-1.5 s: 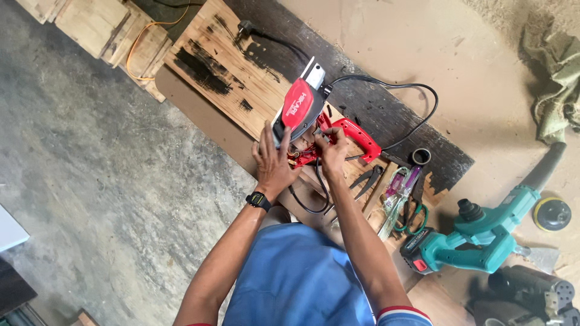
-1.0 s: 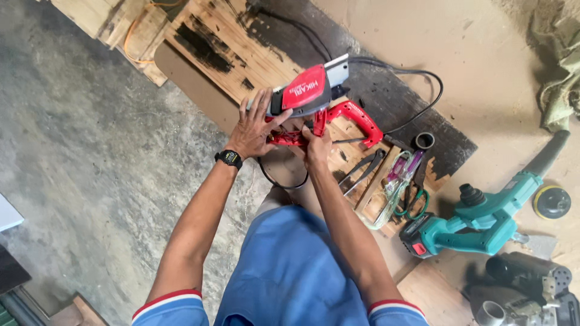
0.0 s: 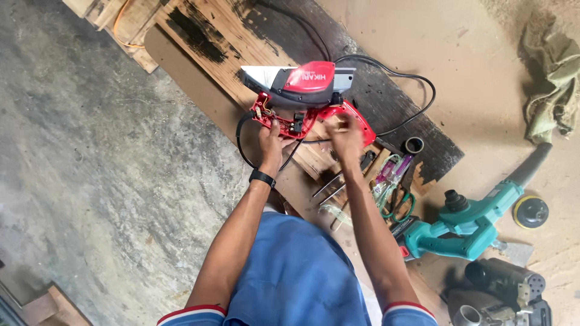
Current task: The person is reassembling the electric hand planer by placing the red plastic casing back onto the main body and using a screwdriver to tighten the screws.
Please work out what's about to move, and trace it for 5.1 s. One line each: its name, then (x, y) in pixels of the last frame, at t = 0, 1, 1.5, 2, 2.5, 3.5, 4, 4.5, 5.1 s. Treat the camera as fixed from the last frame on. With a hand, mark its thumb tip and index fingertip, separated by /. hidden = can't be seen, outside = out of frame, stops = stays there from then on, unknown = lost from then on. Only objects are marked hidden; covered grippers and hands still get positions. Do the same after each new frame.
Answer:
left hand: (275, 121)/(273, 117) (271, 122)/(273, 119) (273, 122)/(275, 120) (280, 125)/(275, 124) (249, 124)/(249, 120) (263, 128)/(261, 128) (267, 131)/(264, 131) (267, 129)/(265, 126) (257, 126)/(264, 113)
right hand: (321, 127)/(336, 115) (355, 120)/(371, 113) (284, 128)/(300, 119) (284, 127)/(303, 116) stops

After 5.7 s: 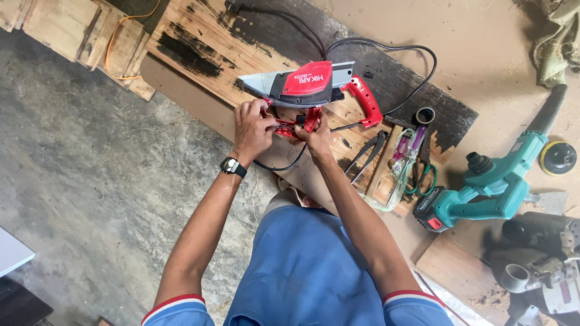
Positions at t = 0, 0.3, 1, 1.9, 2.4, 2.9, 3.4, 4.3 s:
left hand: (274, 127)/(275, 127) (257, 123)/(258, 112) (294, 128)/(292, 129) (292, 128)/(295, 128) (286, 126)/(294, 122) (285, 125)/(292, 122) (292, 126)/(295, 124) (289, 125)/(293, 129)
right hand: (295, 127)/(315, 109) (296, 126)/(315, 109) (297, 130)/(315, 112) (300, 134)/(304, 115) (298, 133)/(302, 123) (299, 131)/(300, 121) (295, 133)/(299, 124) (289, 131)/(290, 119)

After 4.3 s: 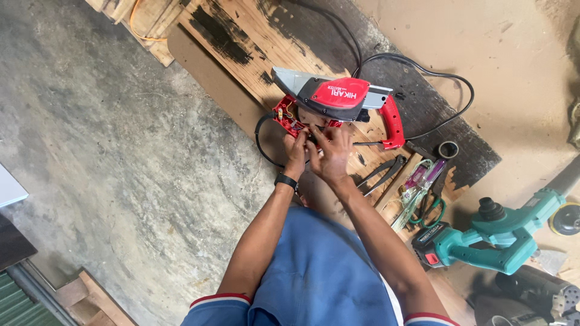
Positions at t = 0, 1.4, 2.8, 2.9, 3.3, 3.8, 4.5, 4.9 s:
red plastic handle casing half: (392, 121) (392, 121) (392, 121) (392, 121) (392, 121) (392, 121) (398, 117) (418, 115)
left hand: (307, 129)/(309, 134) (294, 114)/(292, 117) (291, 113)/(286, 113) (292, 115)/(287, 115) (290, 115)/(287, 115) (288, 112)/(288, 112) (289, 111)/(288, 106) (290, 111)/(287, 106)
right hand: (307, 141)/(311, 129) (301, 131)/(294, 123) (296, 129)/(295, 123) (297, 130)/(294, 121) (297, 129)/(294, 120) (297, 132)/(295, 122) (381, 124)/(416, 111) (417, 124)/(426, 120)

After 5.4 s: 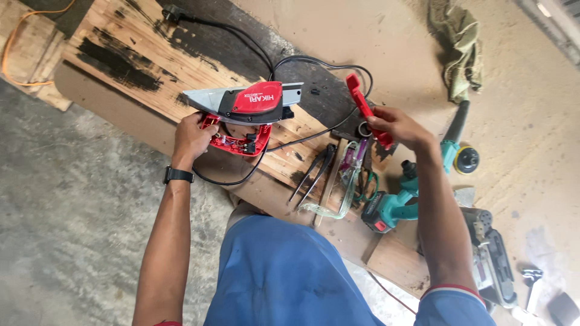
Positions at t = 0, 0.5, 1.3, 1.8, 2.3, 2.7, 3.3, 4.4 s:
red plastic handle casing half: (366, 111) (383, 115) (329, 113) (313, 117) stops
left hand: (213, 128)/(209, 121) (215, 130)/(213, 125) (207, 129)/(211, 131) (206, 129)/(208, 130) (205, 129)/(207, 134) (209, 130)/(208, 134) (212, 129)/(207, 135) (209, 130)/(211, 132)
right hand: (368, 117)/(365, 120) (398, 119)/(378, 113) (324, 126)/(338, 121) (265, 148)/(264, 138) (219, 143)/(217, 139) stops

